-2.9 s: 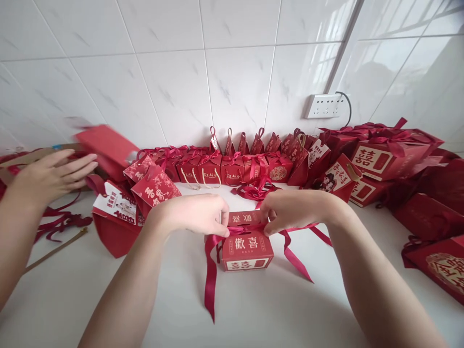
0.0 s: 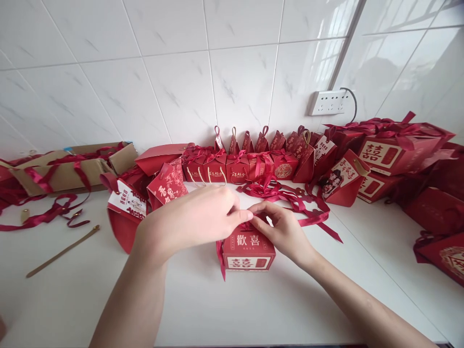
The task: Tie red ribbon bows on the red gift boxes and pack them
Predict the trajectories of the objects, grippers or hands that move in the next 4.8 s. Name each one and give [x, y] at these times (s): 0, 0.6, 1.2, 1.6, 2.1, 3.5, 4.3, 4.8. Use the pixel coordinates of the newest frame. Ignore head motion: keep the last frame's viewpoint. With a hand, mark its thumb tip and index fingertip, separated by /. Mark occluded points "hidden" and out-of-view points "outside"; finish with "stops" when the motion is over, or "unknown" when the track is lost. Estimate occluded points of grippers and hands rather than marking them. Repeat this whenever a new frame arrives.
left hand: [241, 212]/[220, 225] [249, 215]/[263, 229] [253, 210]/[258, 213] [244, 210]/[240, 212] [246, 228]/[244, 231] [245, 213]/[245, 231] [245, 213]/[247, 230] [243, 215]/[244, 233]
right hand: [250, 217]/[247, 216] [254, 214]/[253, 220] [245, 222]/[242, 226] [245, 222]/[243, 228] [251, 220]/[252, 220] [260, 218]/[255, 229] [257, 221]/[257, 225] [254, 230]/[256, 231]

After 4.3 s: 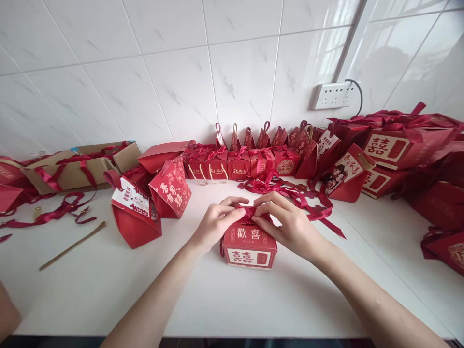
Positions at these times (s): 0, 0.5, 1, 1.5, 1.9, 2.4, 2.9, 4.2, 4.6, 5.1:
red gift box with double happiness label: [249, 243] [249, 243] [248, 244] [247, 242] [246, 242] [245, 243] [247, 244] [252, 246] [257, 242] [259, 243]
red satin ribbon: [248, 215] [248, 215] [247, 217] [247, 215] [245, 218] [246, 221] [249, 225] [253, 225] stops
left hand: [245, 209]/[247, 225] [243, 210]/[244, 228] [242, 209]/[241, 227] [238, 212]/[234, 216] [237, 212]/[234, 218] [233, 219]/[228, 222] [235, 222]/[227, 228] [241, 226]/[232, 232] [241, 223]/[232, 230] [244, 230]/[233, 235]
right hand: [257, 216]/[256, 220] [254, 225]/[256, 226] [260, 221]/[252, 223] [263, 218]/[256, 221] [263, 225]/[257, 227] [271, 231]/[262, 238] [267, 205]/[286, 230] [271, 211]/[297, 249] [259, 221]/[272, 223] [264, 218]/[269, 229]

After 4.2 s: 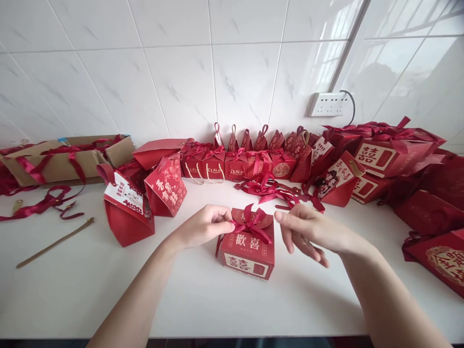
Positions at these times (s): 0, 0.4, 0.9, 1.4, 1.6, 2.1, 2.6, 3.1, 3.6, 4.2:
left hand: [238, 226]/[229, 232] [238, 223]/[229, 229] [241, 230]/[230, 235] [242, 230]/[230, 234] [243, 230]/[230, 234] [242, 229]/[230, 234] [243, 230]/[230, 235] [244, 231]/[234, 235] [242, 232]/[231, 236] [246, 234]/[233, 241]
right hand: [268, 211]/[292, 249] [256, 222]/[268, 224] [261, 219]/[265, 229] [260, 224]/[272, 232] [258, 215]/[273, 223] [261, 226]/[264, 230] [262, 208]/[275, 227] [262, 206]/[278, 229] [263, 212]/[278, 229] [264, 229]/[284, 236]

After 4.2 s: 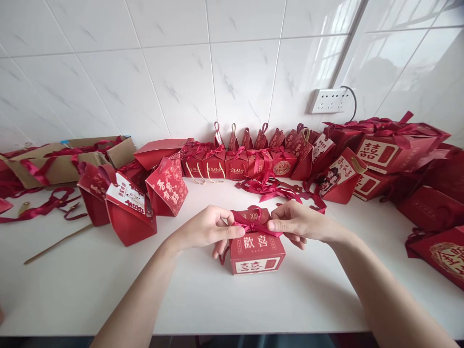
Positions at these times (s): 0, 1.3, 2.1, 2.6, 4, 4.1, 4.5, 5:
red gift box with double happiness label: [256, 243] [255, 244] [245, 197] [250, 201] [244, 202] [243, 203] [238, 205] [237, 204]
red satin ribbon: [254, 227] [254, 224] [241, 182] [248, 186] [241, 201] [239, 203] stops
left hand: [247, 232]/[234, 239] [239, 229]/[230, 216] [231, 197]/[222, 185] [232, 199]/[234, 212] [212, 211]/[212, 212] [208, 188]/[211, 186] [237, 202]/[225, 186] [239, 204]/[225, 189]
right hand: [264, 227]/[285, 234] [276, 194]/[288, 209] [261, 203]/[258, 186] [251, 217]/[262, 179] [251, 223]/[260, 181] [248, 226]/[256, 182] [265, 205]/[263, 193] [248, 227]/[257, 240]

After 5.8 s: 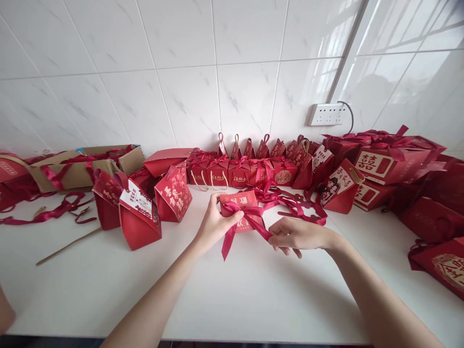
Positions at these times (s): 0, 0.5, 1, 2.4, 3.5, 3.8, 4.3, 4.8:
red gift box with double happiness label: [241, 211] [242, 210] [236, 212] [246, 212] [246, 212] [247, 210] [246, 207] [253, 205]
red satin ribbon: [243, 211] [244, 213] [238, 216] [244, 214] [243, 212] [244, 210] [246, 209] [250, 204]
left hand: [242, 211]/[228, 197] [244, 215]/[228, 194] [229, 201]/[222, 203] [230, 210]/[230, 209] [214, 201]/[216, 203] [230, 202]/[227, 212] [246, 222]/[251, 221] [217, 199]/[218, 208]
right hand: [269, 243]/[280, 252] [253, 210]/[266, 224] [247, 223]/[257, 233] [259, 206]/[269, 219] [257, 231]/[261, 185] [256, 229]/[262, 185] [248, 227]/[266, 188] [257, 224]/[272, 186]

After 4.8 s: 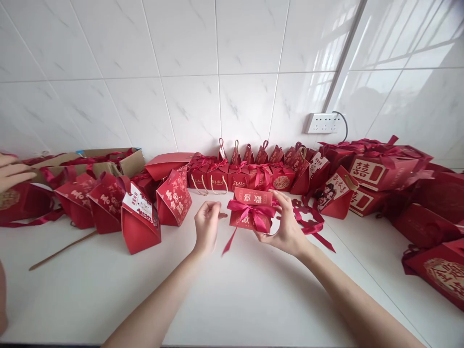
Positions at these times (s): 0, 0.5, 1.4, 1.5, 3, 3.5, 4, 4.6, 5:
red gift box with double happiness label: [252, 210] [320, 209] [415, 294] [446, 314] hidden hidden hidden hidden hidden
left hand: [218, 203]/[218, 212] [225, 209]/[222, 214] unknown
right hand: [257, 228]/[272, 191] [343, 201]/[310, 207] outside/[427, 293] outside unknown

